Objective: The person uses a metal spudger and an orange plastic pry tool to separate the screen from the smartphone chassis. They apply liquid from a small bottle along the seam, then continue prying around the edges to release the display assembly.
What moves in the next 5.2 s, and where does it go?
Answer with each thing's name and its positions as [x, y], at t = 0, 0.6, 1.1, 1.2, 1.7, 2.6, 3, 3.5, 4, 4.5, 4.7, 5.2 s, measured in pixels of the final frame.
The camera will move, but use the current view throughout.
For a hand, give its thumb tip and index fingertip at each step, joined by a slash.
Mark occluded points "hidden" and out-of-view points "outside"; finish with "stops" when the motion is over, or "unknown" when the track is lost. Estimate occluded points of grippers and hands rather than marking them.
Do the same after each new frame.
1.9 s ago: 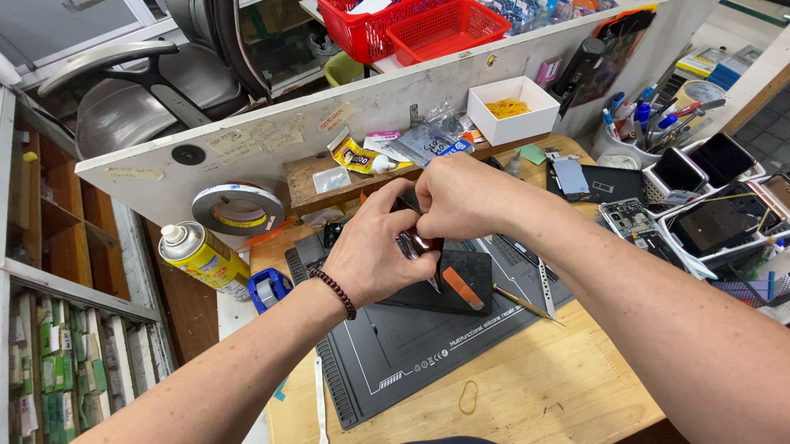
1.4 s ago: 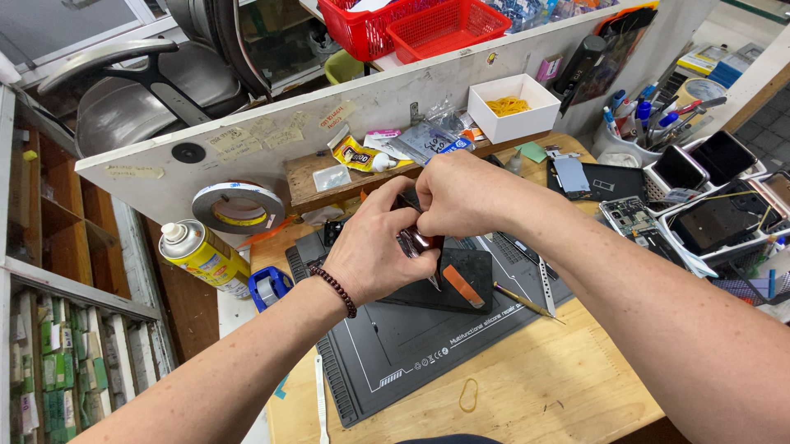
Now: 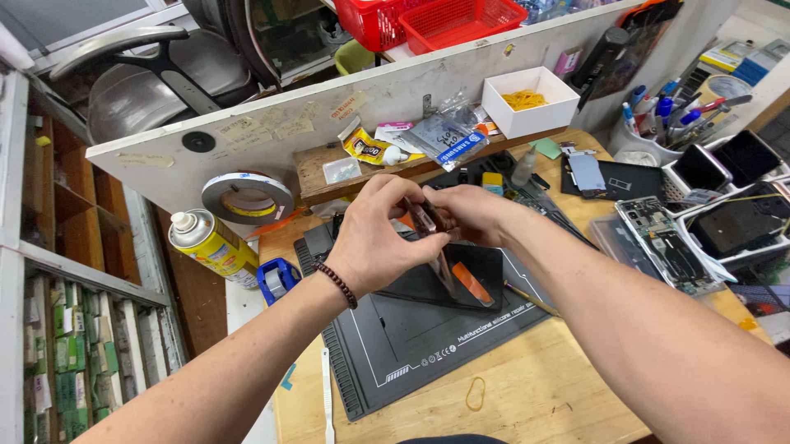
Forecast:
perforated metal tweezers: [557, 286] [557, 286] [557, 286] [557, 286] [557, 286] [455, 219] [435, 223] stops
left hand: [440, 239]/[419, 200] [420, 203]/[404, 191] [421, 194]/[404, 191] [418, 192]/[399, 193] [398, 199]/[378, 204] stops
right hand: [422, 195]/[416, 215] [421, 218]/[415, 210] [428, 222]/[420, 214] [433, 218]/[428, 212] [540, 227]/[551, 230] [463, 229]/[456, 219] [441, 230]/[437, 222] [440, 230]/[433, 221] [431, 234]/[430, 226] [431, 235]/[430, 227] [429, 232]/[425, 226] [434, 231]/[432, 226]

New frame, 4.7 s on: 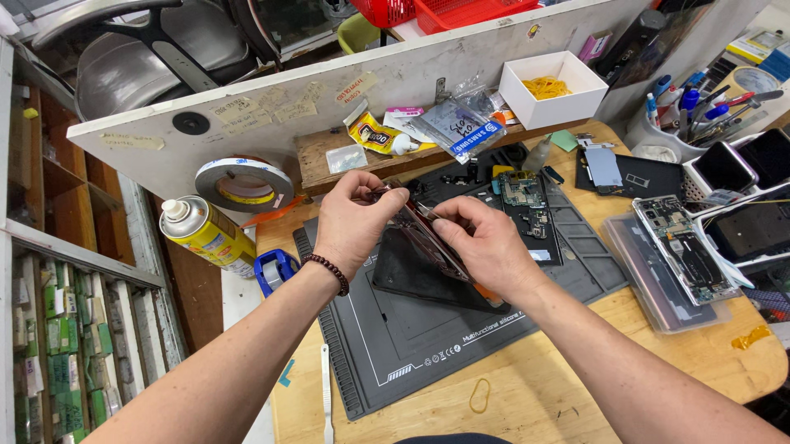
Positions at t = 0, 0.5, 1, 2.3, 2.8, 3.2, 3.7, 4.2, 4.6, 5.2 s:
smartphone chassis with screen: [428, 238] [429, 239] [427, 237] [410, 229] stops
perforated metal tweezers: [437, 218] [439, 217] [431, 212] [424, 222] stops

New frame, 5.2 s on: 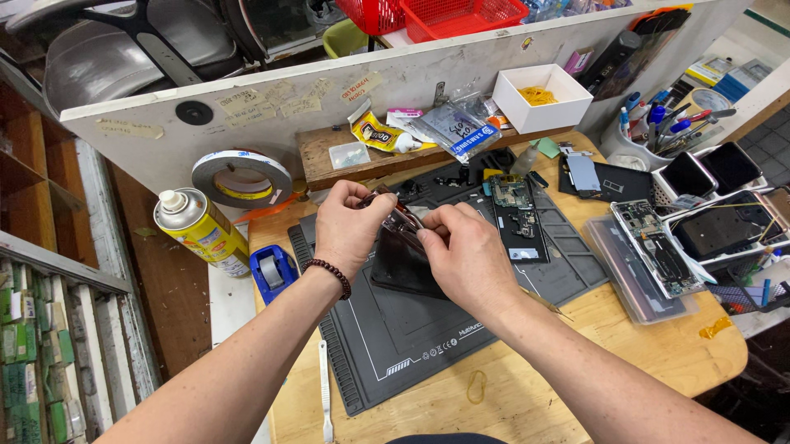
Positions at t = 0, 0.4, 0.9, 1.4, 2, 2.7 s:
smartphone chassis with screen: [405, 229] [402, 229] [404, 229] [411, 229] [414, 228] [427, 239]
perforated metal tweezers: [418, 223] [417, 221] [418, 219] [422, 217] [422, 215] [433, 216]
right hand: [424, 232]/[428, 229] [423, 229]/[431, 228] [423, 229]/[430, 226] [427, 225]/[436, 222] [430, 220]/[437, 217] [441, 222]/[445, 221]

